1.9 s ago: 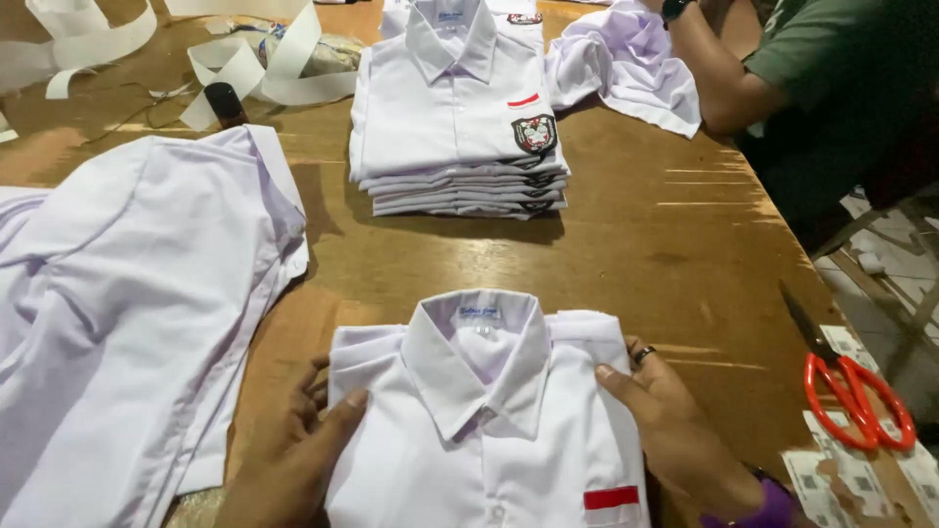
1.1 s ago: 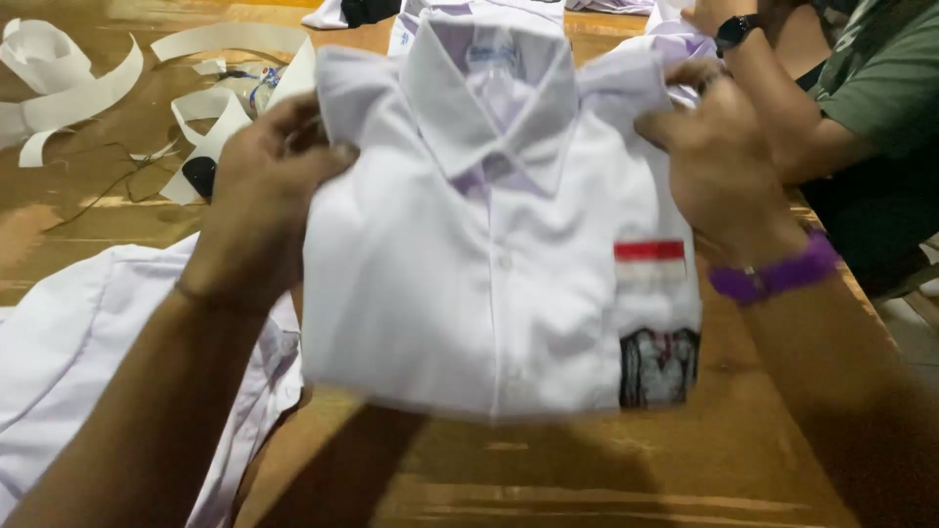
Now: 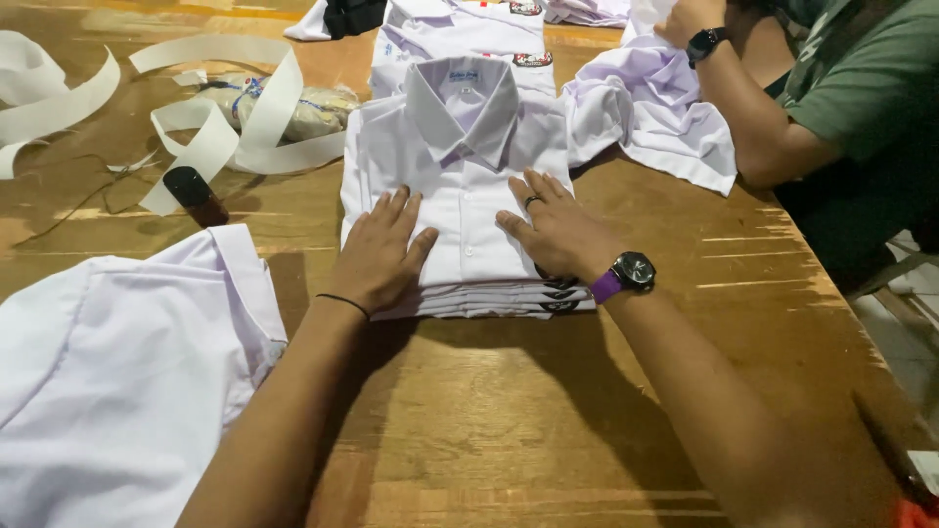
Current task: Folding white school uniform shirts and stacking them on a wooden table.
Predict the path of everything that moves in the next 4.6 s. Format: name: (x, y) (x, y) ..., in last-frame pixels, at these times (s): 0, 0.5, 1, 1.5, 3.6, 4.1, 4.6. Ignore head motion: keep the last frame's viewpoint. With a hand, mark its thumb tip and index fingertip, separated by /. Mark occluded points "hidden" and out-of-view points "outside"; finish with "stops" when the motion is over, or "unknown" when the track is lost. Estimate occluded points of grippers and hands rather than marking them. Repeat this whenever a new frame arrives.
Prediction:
unbuttoned white short-sleeved shirt: (117, 396) (117, 396) (118, 491) (90, 525) hidden hidden outside
left hand: (435, 230)/(418, 197) (236, 256)/(203, 219) (123, 300)/(125, 244) (77, 338)/(74, 271) unknown
right hand: (502, 212)/(513, 183) (498, 247)/(486, 248) (308, 332)/(318, 332) (217, 325)/(242, 292) unknown

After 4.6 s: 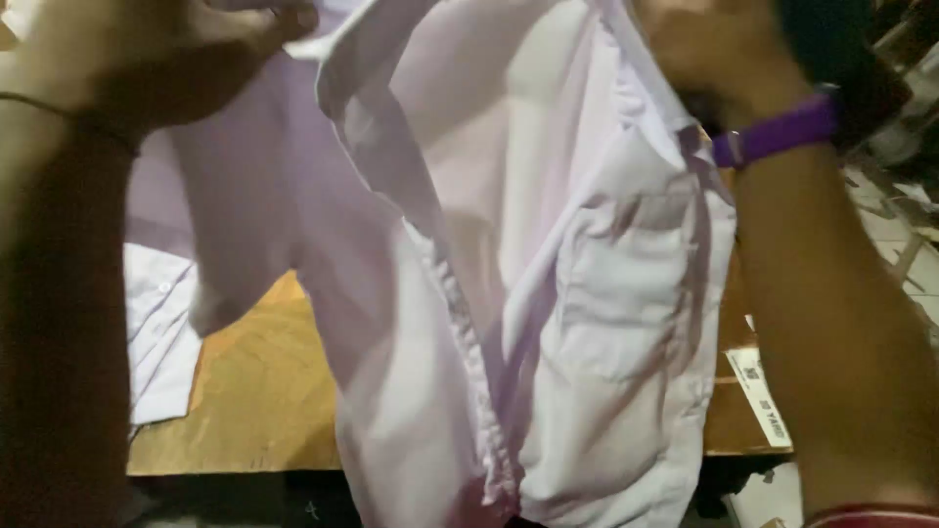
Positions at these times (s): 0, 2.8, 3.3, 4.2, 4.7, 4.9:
unbuttoned white short-sleeved shirt: (491, 293) (487, 353) (447, 357) (466, 335) (475, 332) (475, 333)
right hand: outside/(659, 27) (713, 504)/(712, 474) (582, 403)/(574, 378) (540, 164)/(550, 191) (581, 130)/(573, 123) (545, 156)/(561, 161)

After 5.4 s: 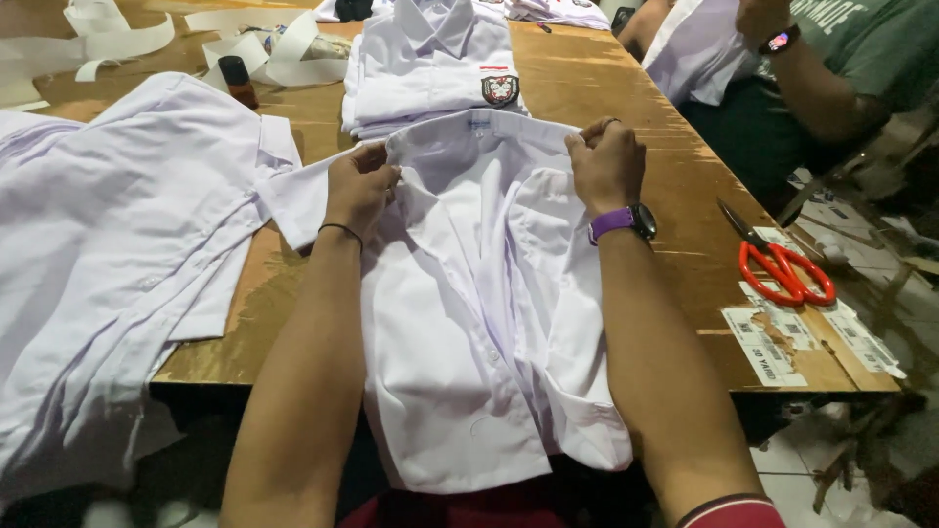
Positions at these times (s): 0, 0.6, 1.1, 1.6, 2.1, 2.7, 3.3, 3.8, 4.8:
unbuttoned white short-sleeved shirt: (487, 301) (475, 306) stops
left hand: (401, 169)/(397, 146) (447, 143)/(442, 131) (464, 167)/(458, 158) (449, 181)/(450, 170) (449, 188)/(454, 167) (462, 192)/(466, 177) (458, 185)/(461, 167) stops
right hand: (570, 137)/(579, 139) (464, 153)/(457, 145) (464, 172)/(457, 162) (454, 182)/(461, 174) (453, 180)/(459, 174) (464, 173)/(466, 185) (470, 185)/(476, 187) (471, 190)/(474, 176) (466, 197)/(477, 202)

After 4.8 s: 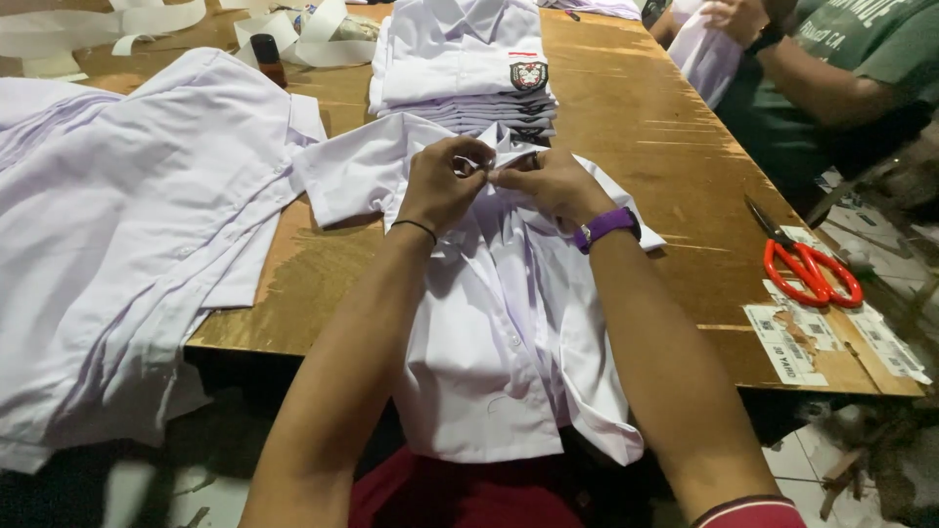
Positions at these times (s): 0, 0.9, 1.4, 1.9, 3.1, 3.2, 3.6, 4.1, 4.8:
right hand: (493, 178)/(502, 185) (491, 163)/(492, 168) (493, 164)/(498, 174) (498, 165)/(497, 161) (492, 170)/(494, 171) (496, 173)/(495, 175) (502, 180)/(503, 178) (507, 151)/(519, 163) (490, 155)/(500, 158)

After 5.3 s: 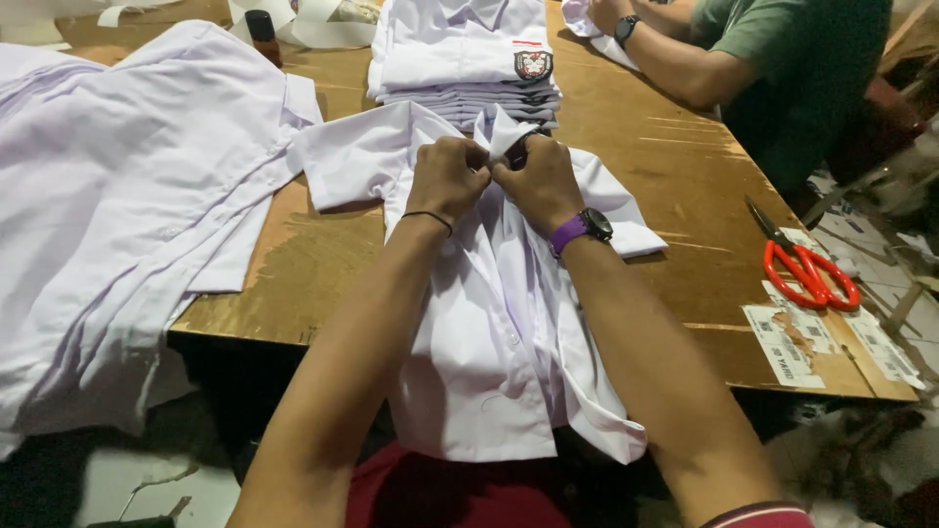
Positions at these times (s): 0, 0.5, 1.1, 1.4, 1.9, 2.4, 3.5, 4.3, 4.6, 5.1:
left hand: (486, 170)/(493, 159) (483, 162)/(488, 153) (483, 164)/(489, 158) (480, 165)/(489, 156) (481, 162)/(495, 151) (482, 151)/(489, 149) (485, 163)/(482, 156) stops
right hand: (495, 163)/(505, 167) (492, 160)/(501, 165) (490, 161)/(495, 161) (483, 162)/(486, 162) (491, 163)/(486, 160) (485, 165)/(487, 153) (484, 172)/(482, 166) (486, 173)/(488, 167) (488, 170)/(488, 164) (487, 166)/(487, 155)

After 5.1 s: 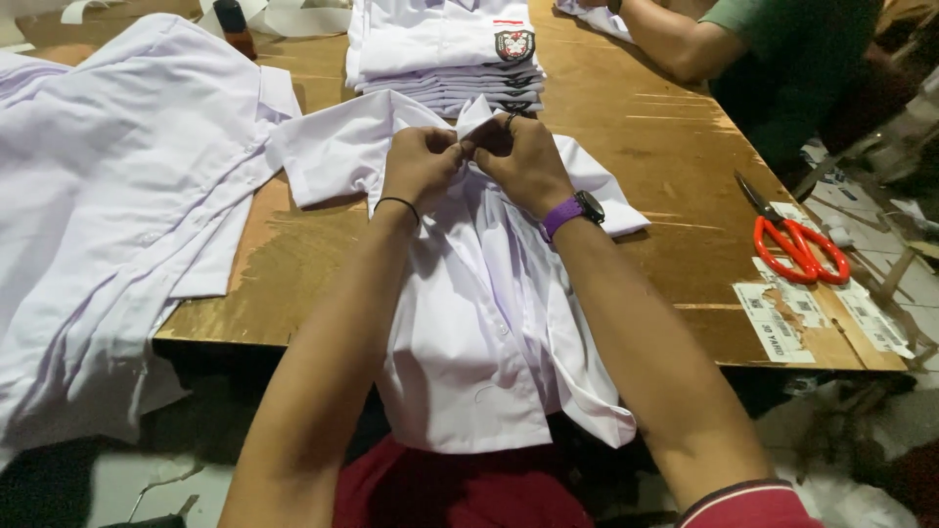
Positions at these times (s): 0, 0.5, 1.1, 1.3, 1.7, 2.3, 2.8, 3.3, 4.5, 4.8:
left hand: (465, 151)/(466, 148) (464, 150)/(468, 147) (460, 148)/(466, 147) (457, 146)/(463, 142) (472, 148)/(466, 135) (470, 149)/(472, 133) (466, 138)/(467, 126) (468, 134)/(461, 126) (467, 142)/(467, 130) (470, 145)/(472, 140)
right hand: (465, 151)/(465, 140) (469, 157)/(469, 142) (467, 155)/(474, 142) (463, 151)/(469, 140) (459, 140)/(467, 136) (483, 147)/(485, 149) (485, 127)/(493, 121) (477, 124)/(481, 125) (465, 141)/(461, 137) (476, 146)/(468, 142)

